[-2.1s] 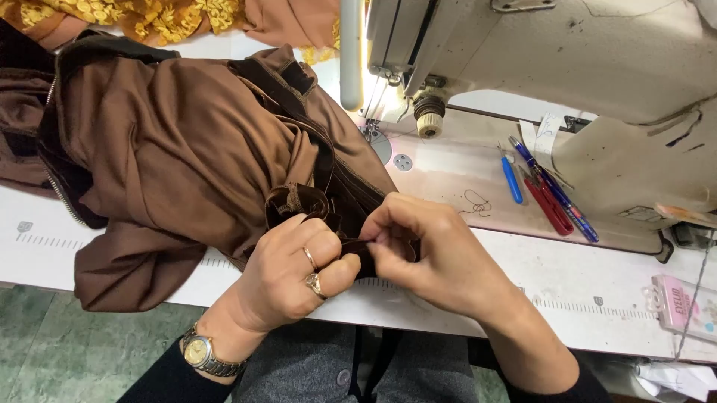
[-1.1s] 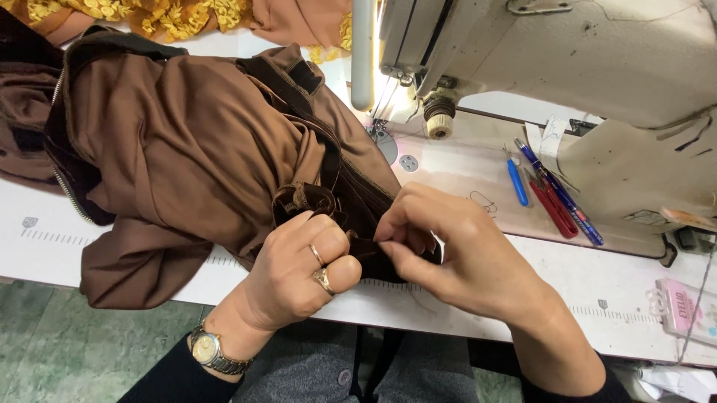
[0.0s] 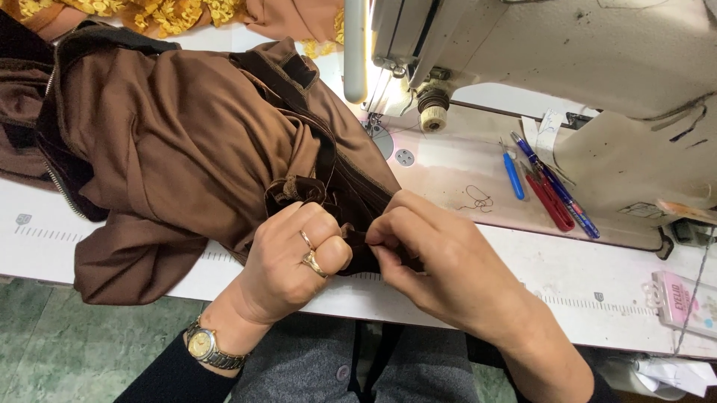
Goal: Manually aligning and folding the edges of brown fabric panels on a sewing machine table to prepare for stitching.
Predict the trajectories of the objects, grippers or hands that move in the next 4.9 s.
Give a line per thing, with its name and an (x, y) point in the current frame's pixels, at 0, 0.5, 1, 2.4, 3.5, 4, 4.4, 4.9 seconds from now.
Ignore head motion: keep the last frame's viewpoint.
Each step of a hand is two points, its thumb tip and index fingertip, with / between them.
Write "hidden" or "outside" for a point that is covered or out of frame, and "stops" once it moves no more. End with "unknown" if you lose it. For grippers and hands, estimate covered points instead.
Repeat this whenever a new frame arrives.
left hand: (340, 235)/(334, 257) (338, 230)/(332, 258) (330, 231)/(329, 257) (342, 225)/(348, 201) (350, 240)/(374, 205) (336, 244)/(374, 215) (369, 256)/(360, 222) (359, 270)/(352, 224)
right hand: (380, 244)/(378, 243) (377, 246)/(386, 237) (381, 251)/(384, 237) (418, 231)/(393, 218) (371, 244)/(376, 231) (401, 227)/(390, 214) (404, 236)/(408, 244) (374, 242)/(376, 236)

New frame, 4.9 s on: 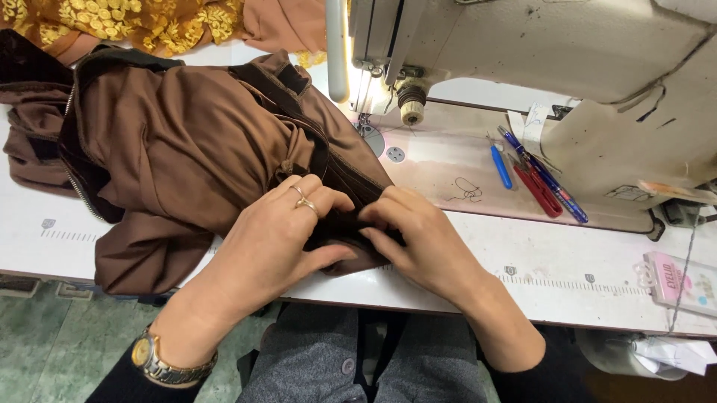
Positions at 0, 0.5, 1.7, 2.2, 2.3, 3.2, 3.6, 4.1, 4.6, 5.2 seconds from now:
left hand: (353, 257)/(343, 213) (307, 225)/(320, 247) (312, 243)/(323, 248) (316, 245)/(324, 249) (316, 248)/(324, 247) (290, 228)/(296, 239) (286, 242)/(304, 237) (304, 247)/(314, 234) (289, 224)/(303, 205) (336, 199)/(296, 236)
right hand: (366, 230)/(367, 224) (390, 215)/(386, 216) (357, 243)/(346, 219) (363, 231)/(375, 235) (365, 231)/(373, 237) (381, 224)/(380, 222) (353, 240)/(356, 244) (347, 231)/(348, 237) (365, 253)/(353, 234) (384, 214)/(388, 195)

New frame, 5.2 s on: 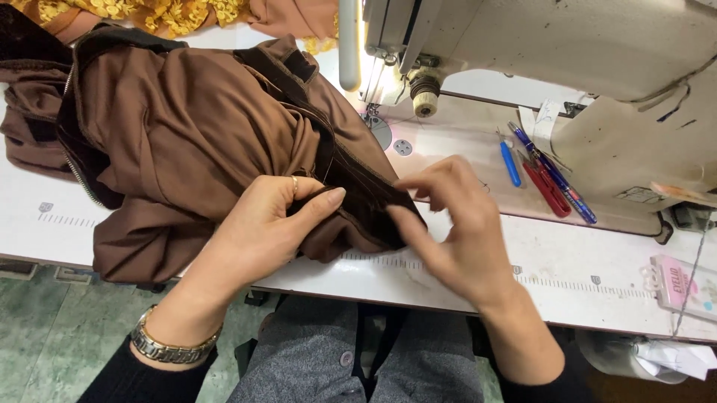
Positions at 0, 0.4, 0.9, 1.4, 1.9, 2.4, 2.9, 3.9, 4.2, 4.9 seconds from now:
left hand: (344, 190)/(302, 227) (354, 227)/(347, 229) (342, 230)/(345, 226) (356, 210)/(335, 239) (358, 206)/(337, 239) (356, 204)/(345, 238) (353, 199)/(331, 233) (355, 203)/(344, 236) (362, 205)/(333, 238) (356, 204)/(343, 236)
right hand: (393, 208)/(397, 188) (366, 218)/(364, 213) (390, 219)/(376, 192) (399, 214)/(399, 218) (361, 229)/(370, 231) (378, 219)/(384, 225) (410, 200)/(417, 208) (390, 211)/(368, 214) (365, 218)/(369, 224) (369, 236)/(361, 197)

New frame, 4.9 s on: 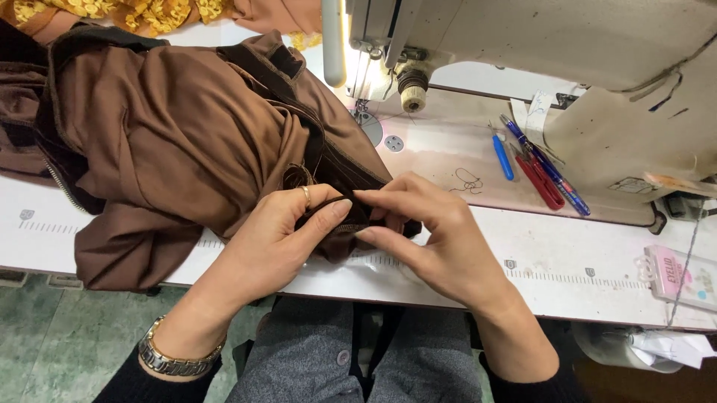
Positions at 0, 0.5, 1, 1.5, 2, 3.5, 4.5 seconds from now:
left hand: (347, 203)/(334, 236) (345, 200)/(323, 233) (346, 204)/(338, 231) (295, 185)/(289, 209) (318, 215)/(353, 197) (336, 200)/(331, 227) (320, 198)/(329, 226)
right hand: (360, 236)/(351, 196) (377, 226)/(376, 225) (383, 227)/(387, 231) (416, 212)/(421, 217) (382, 211)/(372, 205) (363, 218)/(357, 205) (371, 201)/(370, 204)

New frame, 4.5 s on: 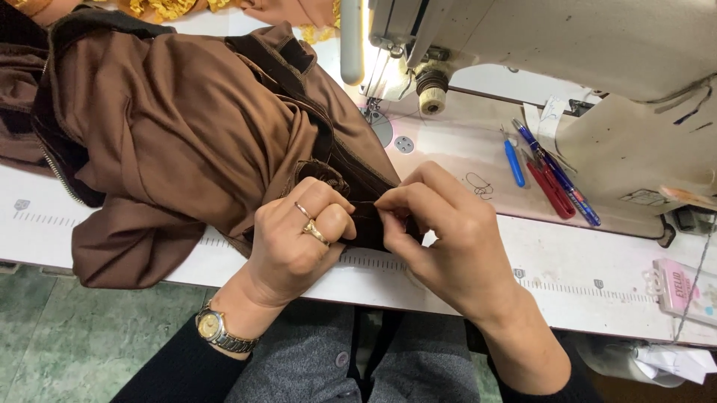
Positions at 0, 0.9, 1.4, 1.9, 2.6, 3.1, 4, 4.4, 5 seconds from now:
left hand: (330, 202)/(339, 231) (336, 205)/(342, 233) (334, 200)/(340, 233) (337, 202)/(341, 234) (332, 202)/(340, 234) (322, 204)/(340, 234) (325, 208)/(333, 227) (342, 202)/(336, 228) (314, 213)/(325, 218)
right hand: (384, 207)/(382, 211) (373, 223)/(374, 217) (376, 215)/(379, 217) (377, 211)/(378, 213) (372, 218)/(373, 218) (408, 201)/(414, 203) (384, 238)/(386, 190) (366, 227)/(357, 211) (389, 214)/(381, 216)

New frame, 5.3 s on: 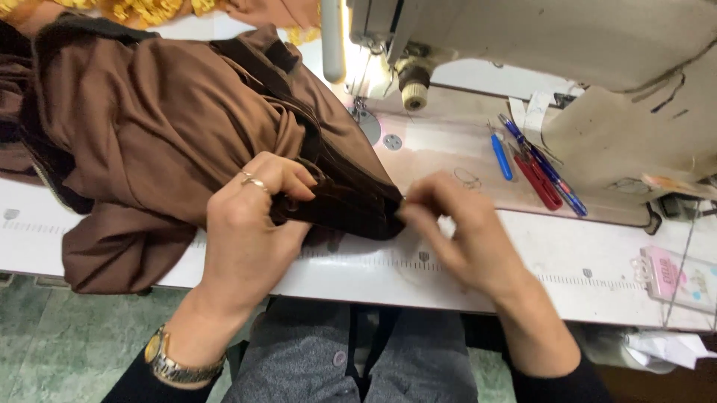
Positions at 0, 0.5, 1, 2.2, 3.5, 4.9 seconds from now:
left hand: (290, 212)/(299, 202) (344, 204)/(352, 219) (344, 193)/(361, 182) (329, 209)/(360, 185) (370, 201)/(346, 243) (316, 188)/(306, 213)
right hand: (404, 213)/(406, 214) (410, 209)/(404, 216) (359, 227)/(360, 215) (402, 210)/(409, 225) (376, 234)/(377, 214) (436, 192)/(443, 201)

